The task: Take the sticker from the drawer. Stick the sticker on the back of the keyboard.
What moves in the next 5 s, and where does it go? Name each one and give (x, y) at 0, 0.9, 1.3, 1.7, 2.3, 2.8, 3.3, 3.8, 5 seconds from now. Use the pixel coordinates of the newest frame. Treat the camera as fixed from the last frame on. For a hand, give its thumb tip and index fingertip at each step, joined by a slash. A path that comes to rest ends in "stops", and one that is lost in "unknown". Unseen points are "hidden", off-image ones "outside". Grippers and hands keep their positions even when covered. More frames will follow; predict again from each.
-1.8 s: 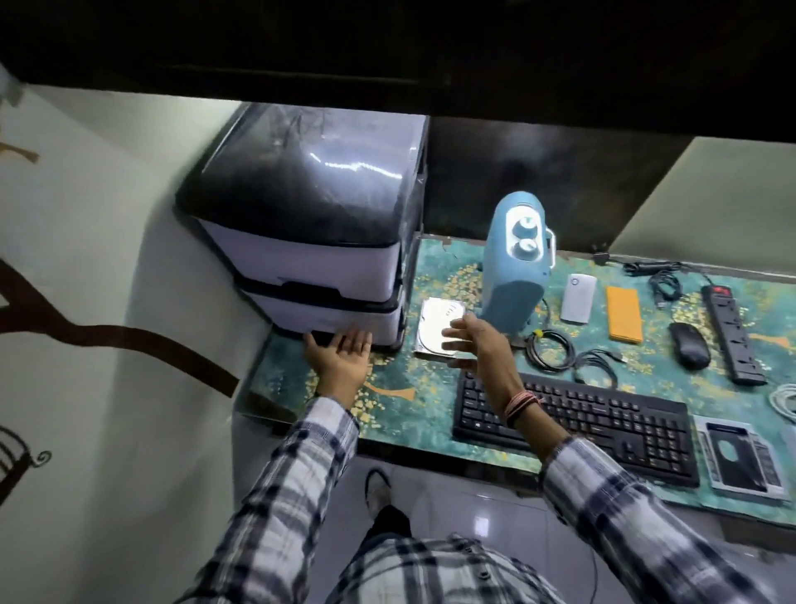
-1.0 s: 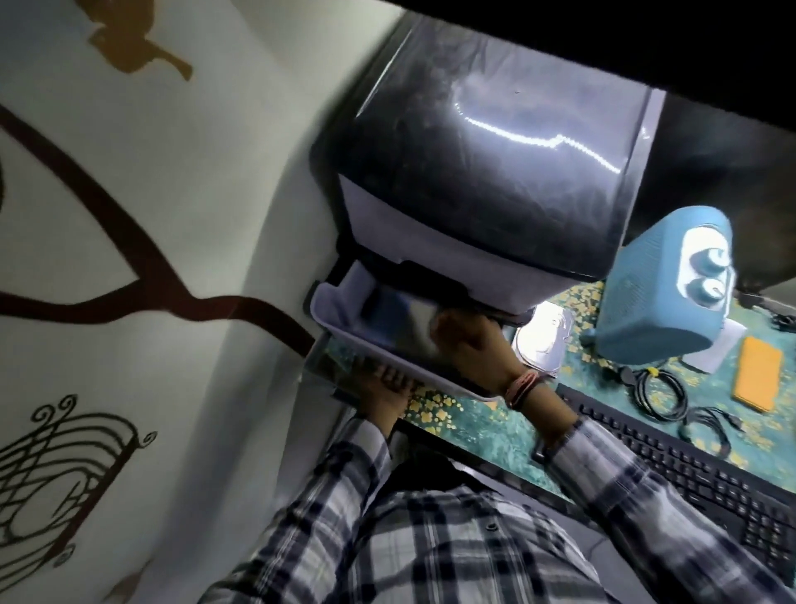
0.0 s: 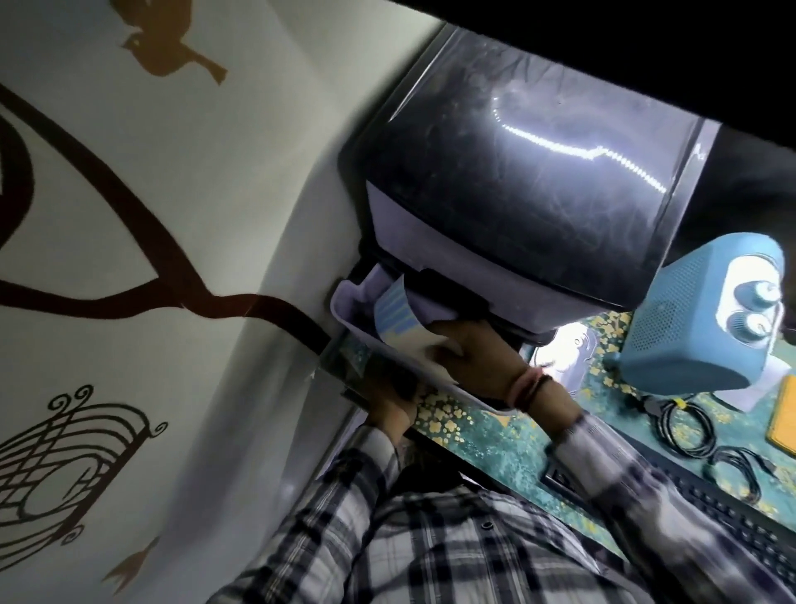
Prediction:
lavender plastic drawer: (417, 341) (428, 304) stops
sheet of blue stickers: (410, 334) (621, 456) (681, 481) (719, 521) (726, 510) (751, 506) (773, 501) outside outside
black keyboard: (696, 498) (696, 498) (696, 498) (696, 498) (696, 498) (696, 498) (664, 510) (704, 527) (727, 513)
left hand: (392, 359)/(409, 358) (555, 395)/(570, 419) (654, 475)/(661, 463) (700, 518)/(708, 511) (708, 499)/(721, 498) (663, 488)/(650, 466) (578, 454)/(563, 454) (595, 461)/(592, 467) (619, 517)/(652, 529)
right hand: (436, 348)/(426, 328) (616, 464)/(615, 450) (714, 502)/(738, 491) (727, 520)/(729, 516) (761, 509)/(753, 506) outside/(783, 514) (792, 515)/(782, 509) outside (777, 522)/(768, 518)

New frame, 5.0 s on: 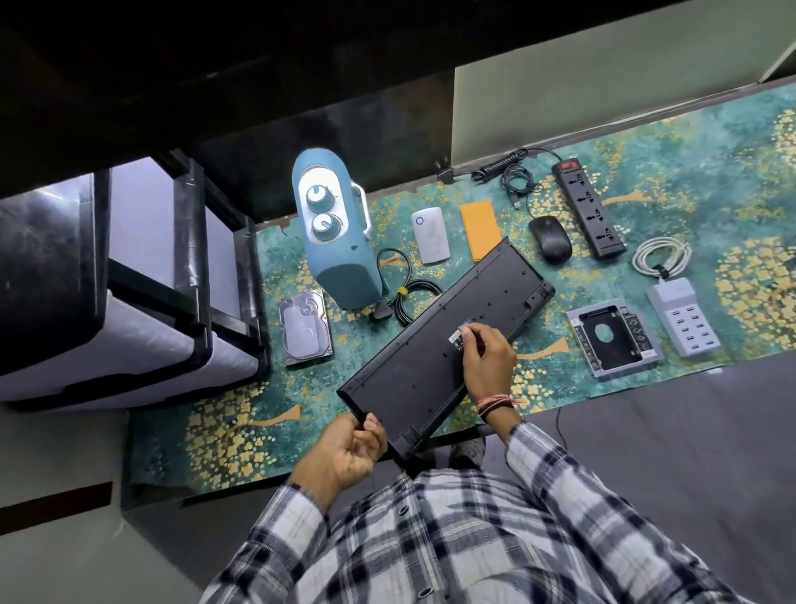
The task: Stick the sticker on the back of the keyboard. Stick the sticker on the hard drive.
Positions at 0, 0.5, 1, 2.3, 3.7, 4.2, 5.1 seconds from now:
sheet of blue stickers: (471, 303) (471, 303) (471, 303) (471, 303) (468, 299) (460, 291) (392, 360)
black keyboard: (448, 349) (447, 349) (447, 349) (463, 364) (449, 380) stops
left hand: (371, 424)/(371, 420) (372, 422)/(370, 418) (372, 424)/(370, 419) (344, 385)/(341, 372) (341, 407)/(335, 418) (338, 396)/(337, 403) (388, 340)/(409, 342)
right hand: (467, 330)/(465, 330) (463, 334)/(462, 333) (457, 339)/(456, 341) (516, 370)/(515, 375) (470, 318)/(472, 318) (465, 303)/(468, 301) (412, 347)/(409, 338)

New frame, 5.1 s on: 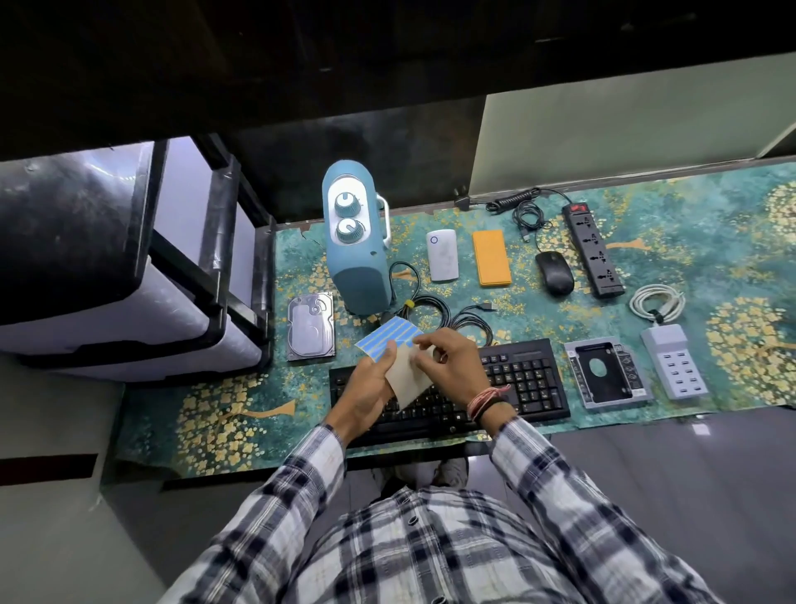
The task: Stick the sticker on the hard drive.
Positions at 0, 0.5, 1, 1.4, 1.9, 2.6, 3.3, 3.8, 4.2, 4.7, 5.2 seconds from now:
sheet of blue stickers: (398, 360) (405, 383) (406, 372) (414, 382) (405, 378) (436, 366) (444, 363) stops
silver hard drive: (311, 326) (311, 326) (311, 326) (311, 326) (311, 326) (311, 326) (312, 323) (328, 344) (338, 354) (339, 350) (334, 343)
small blue sticker: hidden hidden hidden hidden hidden hidden hidden (376, 339) (342, 347) (340, 356) (333, 352)
left hand: (394, 343)/(413, 349) (398, 351)/(413, 364) (404, 357)/(416, 384) (410, 364)/(425, 381) (397, 362)/(399, 391) (347, 354)/(333, 350) (328, 346)/(293, 349) (316, 367)/(318, 372) (327, 379)/(328, 378) (328, 375)/(330, 374) (317, 368)/(323, 364)
right hand: (415, 353)/(414, 345) (406, 362)/(410, 360) (417, 371)/(423, 368) (425, 370)/(426, 364) (419, 358)/(420, 363) (452, 344)/(457, 348) (436, 347)/(441, 365) (376, 337)/(372, 340) (350, 344)/(349, 343) (348, 361)/(340, 357) (372, 364)/(363, 364)

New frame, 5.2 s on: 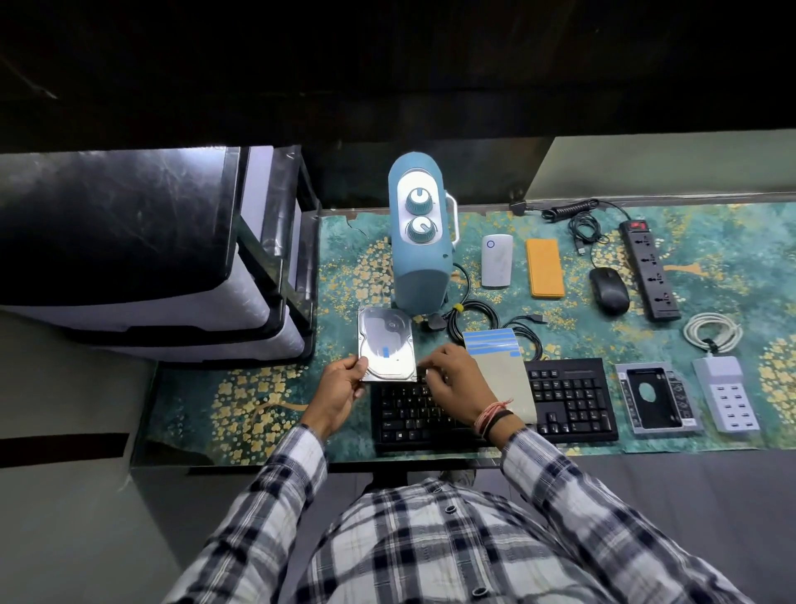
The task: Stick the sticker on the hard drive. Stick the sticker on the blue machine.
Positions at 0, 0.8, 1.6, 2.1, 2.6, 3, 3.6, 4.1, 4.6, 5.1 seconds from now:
sheet of blue stickers: (500, 375) (500, 375) (500, 375) (502, 376) (504, 377) (509, 378) (516, 373) (596, 389) stops
silver hard drive: (387, 344) (357, 313) stops
blue fan heater: (420, 233) (420, 233) (420, 233) (420, 233) (420, 233) (420, 233) (420, 233) (420, 233) (415, 238) (422, 279)
small blue sticker: (386, 352) (358, 321) stops
small blue sticker: hidden hidden hidden hidden hidden hidden hidden hidden (534, 329) (526, 269)
left hand: (365, 367)/(373, 364) (341, 334)/(343, 331) (331, 354)/(334, 343) (475, 366)/(460, 356) (492, 366)/(493, 362) (485, 361)/(494, 360) (480, 354)/(487, 351) (461, 273)/(382, 258) (438, 253)/(388, 246) (378, 304)/(382, 298)
right hand: (430, 371)/(420, 370) (449, 384)/(442, 382) (467, 382)/(458, 381) (517, 362)/(524, 346) (510, 364)/(508, 359) (498, 362)/(500, 359) (510, 353)/(507, 353) (545, 350)/(540, 354) (536, 337)/(531, 334) (534, 271)/(529, 265)

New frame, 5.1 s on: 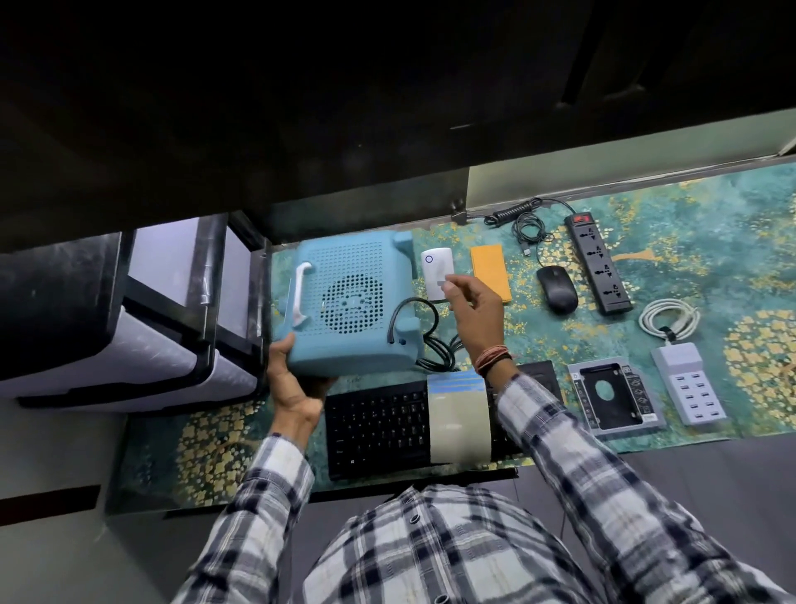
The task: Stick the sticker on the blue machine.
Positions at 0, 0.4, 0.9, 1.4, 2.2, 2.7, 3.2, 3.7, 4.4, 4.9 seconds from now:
sheet of blue stickers: (459, 417) (459, 417) (459, 417) (459, 417) (459, 417) (459, 417) (459, 417) (461, 421) (426, 425) (418, 426)
blue fan heater: (352, 305) (364, 316) (361, 311) (355, 297) (338, 273) (347, 268) (346, 265) (348, 274) stops
left hand: (296, 339)/(310, 330) (307, 353)/(322, 344) (305, 347)/(322, 337) (319, 313)/(325, 309) (351, 278)/(301, 283) (384, 293)/(320, 292) (384, 295)/(318, 289) (437, 386)/(416, 391) (433, 394)/(440, 387) (427, 391)/(435, 384)
right hand: (449, 286)/(446, 280) (431, 292)/(427, 289) (435, 304)/(424, 297) (429, 324)/(433, 314) (416, 381)/(428, 370) (416, 384)/(428, 373) (417, 389)/(426, 372) (489, 379)/(484, 372) (445, 382)/(440, 378) (432, 383)/(433, 382)

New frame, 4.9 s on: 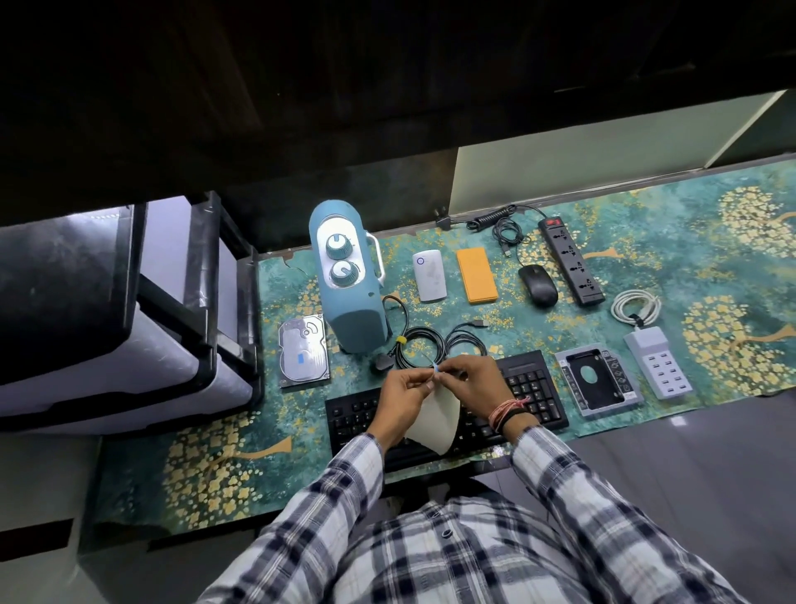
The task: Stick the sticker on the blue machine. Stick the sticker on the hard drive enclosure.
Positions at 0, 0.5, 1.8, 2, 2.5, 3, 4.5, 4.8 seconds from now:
sheet of blue stickers: (435, 412) (445, 404) (422, 394) stops
silver and black hard drive enclosure: (598, 381) (598, 381) (598, 381) (598, 381) (604, 372) (561, 388) stops
small blue sticker: (435, 369) (446, 360) (578, 361) (622, 370) (661, 366) (591, 365) (572, 388) hidden
left hand: (433, 383)/(440, 376) (440, 377)/(451, 369) (494, 378)/(494, 366) (571, 396)/(567, 385) (640, 364)/(620, 389) (567, 375)/(572, 384) (559, 378)/(571, 384) (567, 373)/(574, 384)
right hand: (438, 375)/(439, 374) (454, 363)/(453, 369) (566, 359)/(558, 366) (614, 371)/(609, 386) (652, 365)/(645, 372) (593, 368)/(591, 373) (591, 391)/(573, 391) (598, 400)/(582, 393)

